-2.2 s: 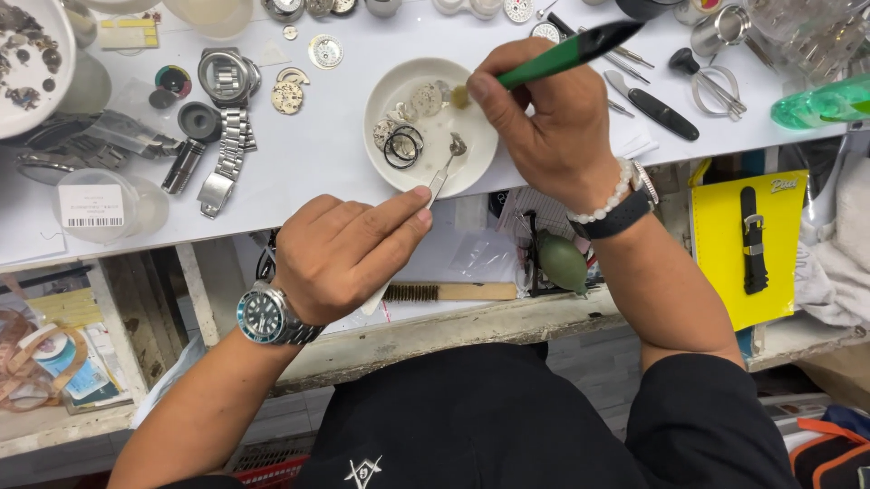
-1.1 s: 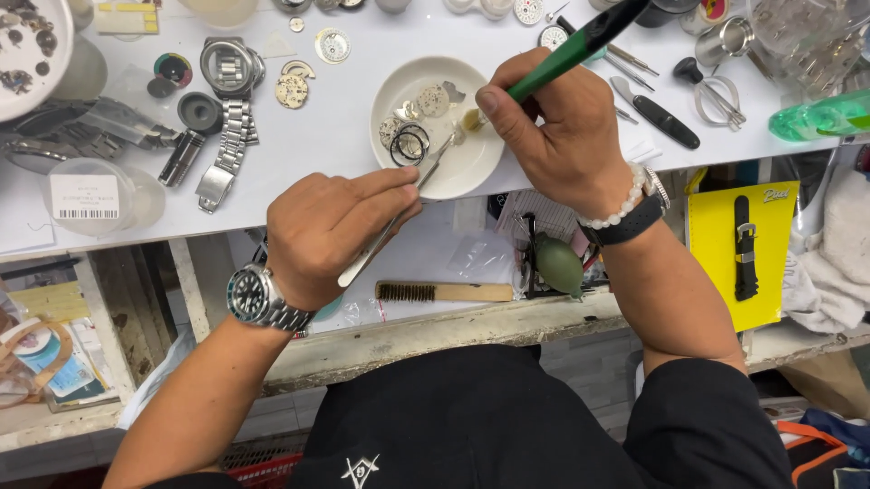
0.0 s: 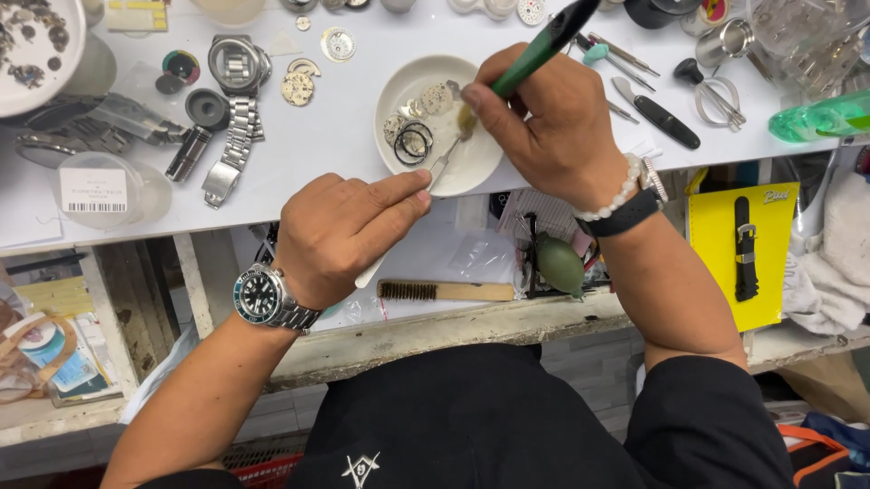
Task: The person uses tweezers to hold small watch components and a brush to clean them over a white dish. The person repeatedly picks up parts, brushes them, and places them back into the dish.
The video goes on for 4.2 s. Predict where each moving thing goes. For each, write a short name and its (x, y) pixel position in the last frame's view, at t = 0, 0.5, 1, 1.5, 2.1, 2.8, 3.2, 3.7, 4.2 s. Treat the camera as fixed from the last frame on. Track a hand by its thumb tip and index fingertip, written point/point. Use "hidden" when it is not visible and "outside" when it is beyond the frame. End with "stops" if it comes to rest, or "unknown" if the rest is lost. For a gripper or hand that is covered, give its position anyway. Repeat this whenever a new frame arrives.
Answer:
metal tweezers: (411, 209) (411, 209) (372, 145) (398, 195) (388, 182) (381, 183) (318, 211) (331, 187) (384, 156)
green-handled brush: (530, 60) (535, 56) (596, 40) (569, 58) (531, 64) (535, 67) (566, 92) (579, 88) (571, 92)
black plastic ring: (411, 145) (411, 145) (411, 145) (411, 145) (411, 145) (411, 145) (411, 145) (411, 145) (464, 146)
left hand: (407, 198)/(421, 195) (410, 198)/(424, 193) (409, 143)/(390, 135) (428, 193)/(417, 179) (413, 181)/(402, 168) (409, 183)/(398, 165) (361, 202)/(339, 181) (368, 174)/(352, 158) (421, 150)/(410, 142)
right hand: (470, 86)/(479, 89) (466, 96)/(465, 101) (525, 63)/(527, 69) (492, 84)/(500, 89) (473, 86)/(478, 87) (472, 99)/(476, 101) (476, 108)/(473, 108) (496, 102)/(493, 100) (490, 108)/(491, 105)

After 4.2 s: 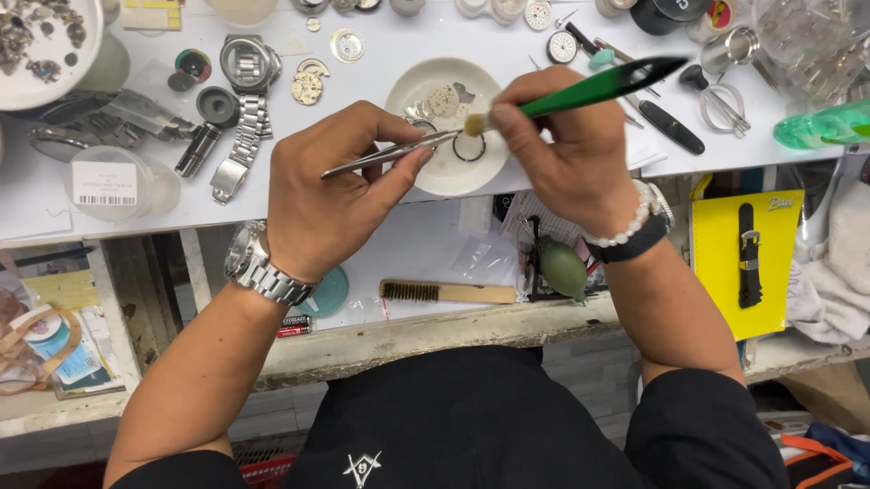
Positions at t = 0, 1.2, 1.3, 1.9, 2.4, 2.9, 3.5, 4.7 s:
metal tweezers: (390, 153) (374, 128) (374, 120) (340, 162) (386, 162) (386, 204) (385, 208) (387, 161)
green-handled brush: (576, 94) (622, 68) (615, 80) (602, 100) (619, 102) (582, 104) (574, 100) (557, 87)
black plastic ring: (469, 145) (461, 102) (454, 102) (443, 97) stops
black plastic ring: (423, 134) (423, 134) (423, 134) (423, 134) (423, 134) (459, 144) (465, 144) (467, 145)
left hand: (427, 148)/(417, 141) (411, 115)/(398, 105) (411, 113)/(391, 98) (381, 151)/(358, 141) (423, 159)/(406, 136) (414, 199)/(414, 189) (414, 196)/(407, 192) (416, 155)/(404, 144)
right hand: (496, 108)/(497, 105) (535, 80)/(536, 88) (529, 89)/(531, 90) (525, 101)/(521, 99) (541, 96)/(536, 95) (511, 107)/(511, 114) (509, 105)/(509, 113) (495, 86)/(496, 88)

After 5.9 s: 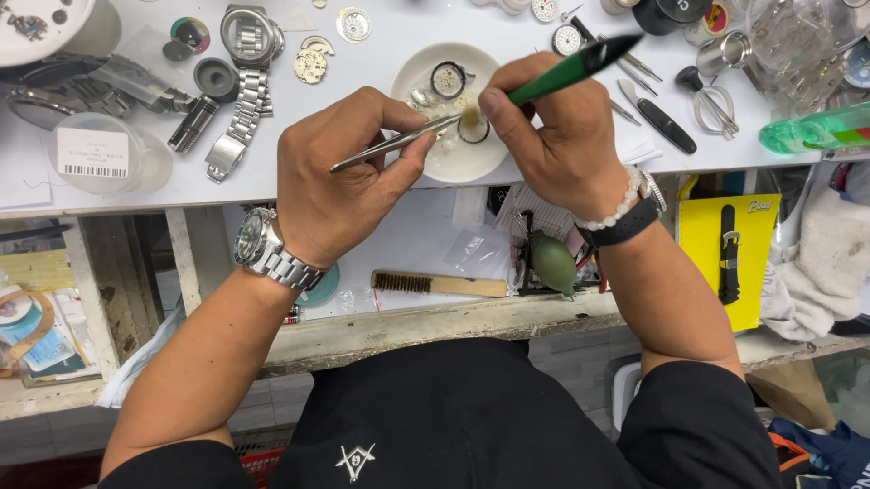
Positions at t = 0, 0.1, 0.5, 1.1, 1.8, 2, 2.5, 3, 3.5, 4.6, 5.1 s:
metal tweezers: (397, 143) (398, 142) (398, 145) (396, 101) (359, 188) (363, 194) (363, 188) (350, 153) (353, 147) (420, 185) (421, 193)
green-handled brush: (551, 79) (542, 74) (540, 81) (632, 73) (543, 127) (547, 120) (551, 116) (554, 116) (572, 113) (584, 101) (569, 74)
black plastic ring: (473, 128) (473, 128) (473, 127) (472, 82) stops
small pale-gold watch plate: (439, 126) (439, 126) (439, 126) (439, 126) (438, 129) (437, 127) (438, 130) (438, 130) (438, 130) (478, 124) (473, 117)
left hand: (427, 133)/(409, 138) (428, 133)/(410, 138) (426, 133)/(412, 138) (432, 89)/(415, 81) (391, 185)/(378, 169) (391, 183)/(385, 176) (391, 177)/(388, 170) (389, 151)/(369, 129) (388, 141)/(372, 127) (446, 174)/(441, 164) (433, 173)/(433, 179)
right hand: (488, 95)/(490, 98) (490, 91)/(493, 92) (489, 102)/(491, 107) (552, 73)/(546, 80) (475, 117)/(471, 112) (484, 111)/(477, 117) (489, 105)/(484, 115) (490, 104)/(485, 117) (505, 102)/(496, 107) (526, 93)/(515, 101) (509, 87)/(512, 98)

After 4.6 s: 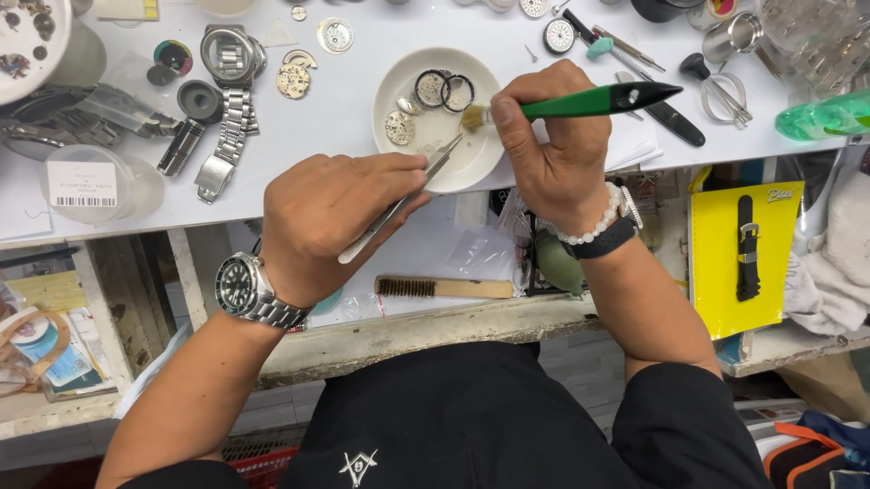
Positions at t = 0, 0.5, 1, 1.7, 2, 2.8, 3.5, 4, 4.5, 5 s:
metal tweezers: (401, 201) (405, 208) (384, 214) (397, 210) (397, 209) (399, 209) (401, 214) (405, 213) (407, 213) (355, 126)
green-handled brush: (571, 105) (554, 77) (532, 88) (560, 76) (571, 87) (522, 62) (526, 63) (538, 66) (542, 62) (594, 91)
left hand: (428, 188)/(421, 179) (416, 187)/(416, 193) (402, 200)/(395, 195) (402, 193)/(411, 192) (405, 193)/(413, 189) (404, 189)/(415, 188) (408, 191)/(414, 193) (413, 192)/(419, 194) (417, 193)/(418, 196) (397, 118)/(375, 122)
right hand: (508, 99)/(500, 107) (490, 94)/(497, 104) (472, 99)/(475, 104) (490, 102)/(494, 111) (492, 109)/(494, 117) (467, 94)/(474, 99) (457, 92)/(479, 97) (479, 97)/(485, 108) (484, 91)/(490, 102) (510, 104)/(509, 109)

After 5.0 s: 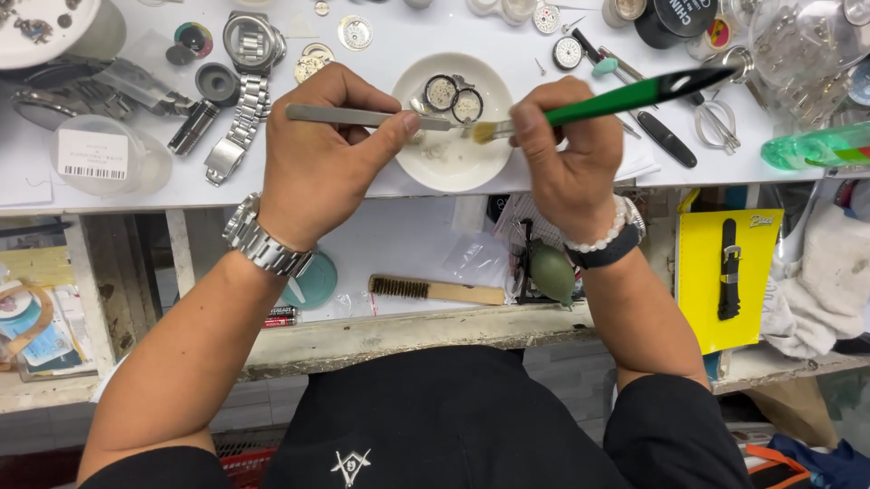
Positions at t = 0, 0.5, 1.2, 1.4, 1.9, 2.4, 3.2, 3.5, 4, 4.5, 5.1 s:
metal tweezers: (371, 118) (357, 101) (371, 176) (373, 175) (382, 171) (409, 197) (380, 174) (383, 174) (380, 174) (349, 168) (358, 154)
green-handled brush: (604, 102) (611, 119) (617, 107) (617, 110) (572, 118) (631, 86) (621, 94) (619, 95) (558, 106) (572, 99) (606, 97)
small pale-gold watch plate: (464, 132) (457, 78) (456, 75) (456, 75) (456, 75) (456, 75) (456, 75) (456, 75) (456, 75) (456, 75) hidden
left hand: (412, 113)/(390, 117) (403, 99)/(376, 85) (406, 188)/(389, 155) (409, 186)/(391, 157) (414, 169)/(398, 155) (413, 174)/(426, 179) (413, 179)/(394, 152) (414, 176)/(398, 155) (412, 174)/(398, 157) (387, 169)/(364, 144) (391, 152)/(374, 133)
right hand: (523, 108)/(521, 114) (536, 107)/(534, 103) (545, 103)/(536, 107) (544, 104)/(536, 109) (502, 113)/(500, 123) (559, 87)/(548, 98) (549, 98)/(540, 107) (545, 97)/(537, 108) (482, 118)/(486, 124) (494, 105)/(496, 110) (528, 91)/(527, 95)

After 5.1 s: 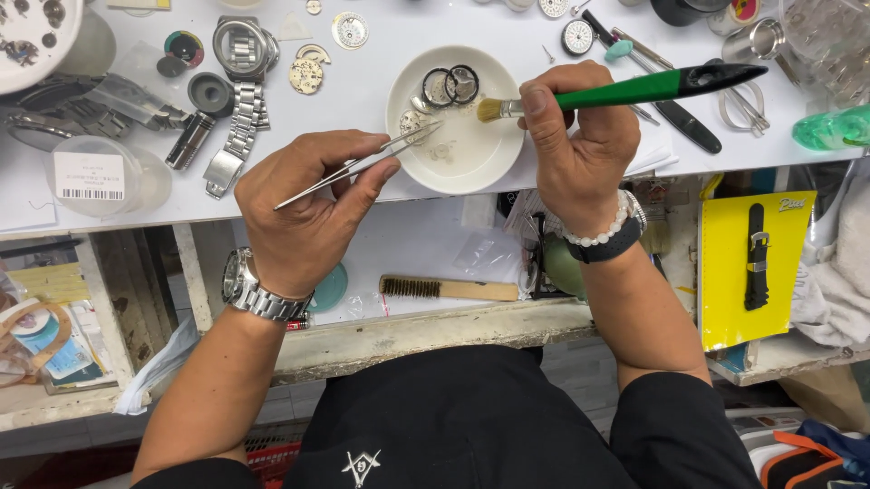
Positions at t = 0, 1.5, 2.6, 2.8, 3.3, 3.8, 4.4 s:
metal tweezers: (359, 164) (389, 179) (369, 154) (375, 160) (362, 176) (364, 187) (394, 180)
green-handled brush: (621, 91) (548, 59) (608, 55) (580, 67) (598, 64) (599, 73) (599, 82)
left hand: (394, 160)/(374, 142) (420, 179)/(407, 162) (401, 149)/(385, 138) (404, 153)/(389, 145) (396, 171)/(380, 154) (398, 180)/(381, 166) (425, 171)/(413, 159)
right hand: (535, 89)/(535, 92) (476, 95)/(482, 107) (526, 77)/(527, 86) (496, 91)/(502, 96) (514, 80)/(514, 88) (515, 90)/(516, 98) (513, 100)/(516, 105)

